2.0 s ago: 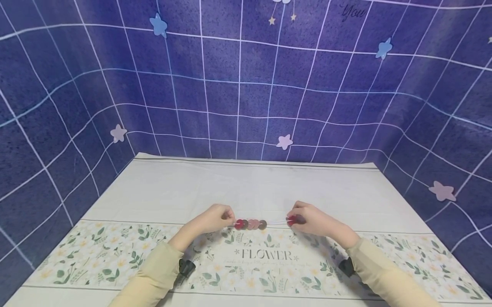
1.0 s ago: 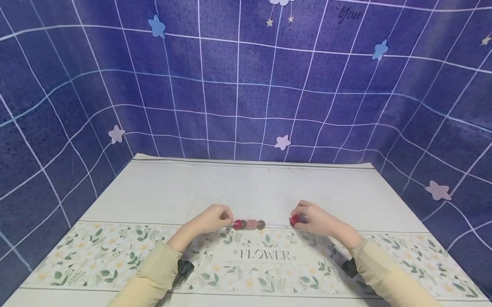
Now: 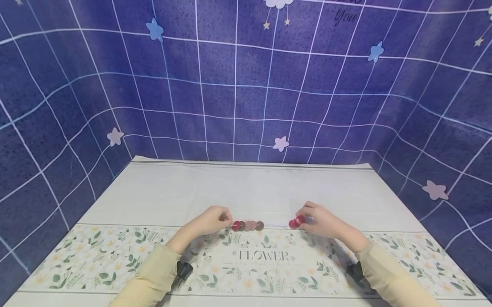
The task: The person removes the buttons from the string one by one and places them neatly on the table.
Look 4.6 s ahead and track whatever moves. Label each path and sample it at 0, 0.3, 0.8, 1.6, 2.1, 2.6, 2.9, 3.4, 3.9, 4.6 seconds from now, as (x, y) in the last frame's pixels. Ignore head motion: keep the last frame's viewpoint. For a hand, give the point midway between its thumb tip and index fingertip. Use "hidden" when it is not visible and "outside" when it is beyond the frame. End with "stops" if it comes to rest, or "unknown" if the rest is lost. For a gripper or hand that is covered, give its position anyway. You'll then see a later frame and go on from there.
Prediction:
red button: (300, 219) (302, 219) (305, 219) (310, 221) (312, 222) (312, 224) (312, 224) (312, 224) (311, 226) hidden
right hand: (293, 221) (296, 221) (299, 221) (304, 222) (306, 223) (306, 226) (305, 226) (305, 225) (304, 221) (295, 220)

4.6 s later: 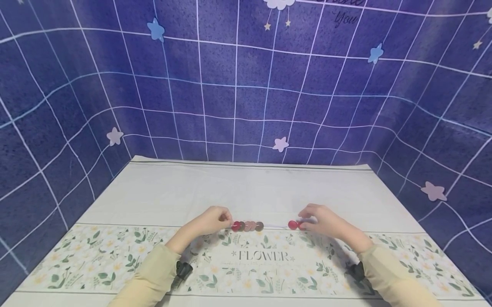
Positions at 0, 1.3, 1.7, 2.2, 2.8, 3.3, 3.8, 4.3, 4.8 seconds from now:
right hand: (295, 221) (279, 220) (275, 220) (268, 221) (261, 222) (257, 224) (252, 227) stops

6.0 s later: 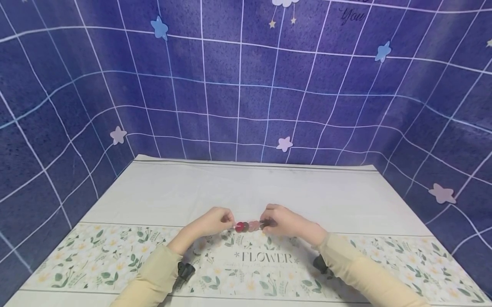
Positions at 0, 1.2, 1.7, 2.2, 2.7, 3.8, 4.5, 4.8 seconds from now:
dark brown button: (265, 223) (270, 225) (273, 224) (276, 224) (279, 224) (284, 224) (288, 224) (289, 224)
right hand: (257, 226) (263, 228) (265, 227) (268, 227) (271, 226) (276, 227) (279, 227) (281, 227)

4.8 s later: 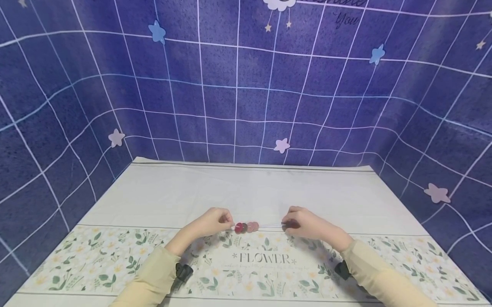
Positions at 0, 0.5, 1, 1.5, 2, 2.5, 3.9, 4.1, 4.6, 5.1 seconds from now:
dark brown button: (287, 224) (288, 224) (290, 224) (292, 224) (293, 224) (295, 223) (303, 222) (303, 222) (305, 223) (308, 223)
right hand: (278, 227) (280, 226) (282, 227) (284, 228) (285, 227) (287, 225) (296, 222) (297, 223) (300, 223) (303, 223)

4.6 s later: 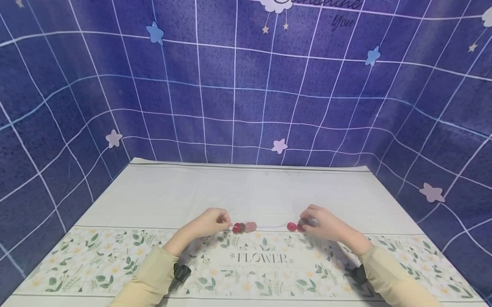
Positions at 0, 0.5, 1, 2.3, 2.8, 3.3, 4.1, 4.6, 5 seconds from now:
dark brown button: (303, 223) (305, 222) (309, 222) (317, 223) (319, 224) (320, 225) (320, 226) (319, 225) hidden
right hand: (298, 222) (300, 223) (303, 223) (311, 225) (313, 225) (313, 227) (312, 226) (311, 224) (304, 218)

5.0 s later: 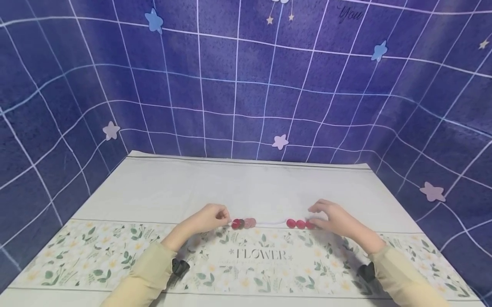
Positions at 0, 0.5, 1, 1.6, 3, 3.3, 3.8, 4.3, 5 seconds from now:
right hand: (304, 216) (291, 211) (274, 211) (267, 211) (251, 215) (248, 216) (245, 219) (243, 222) (243, 225)

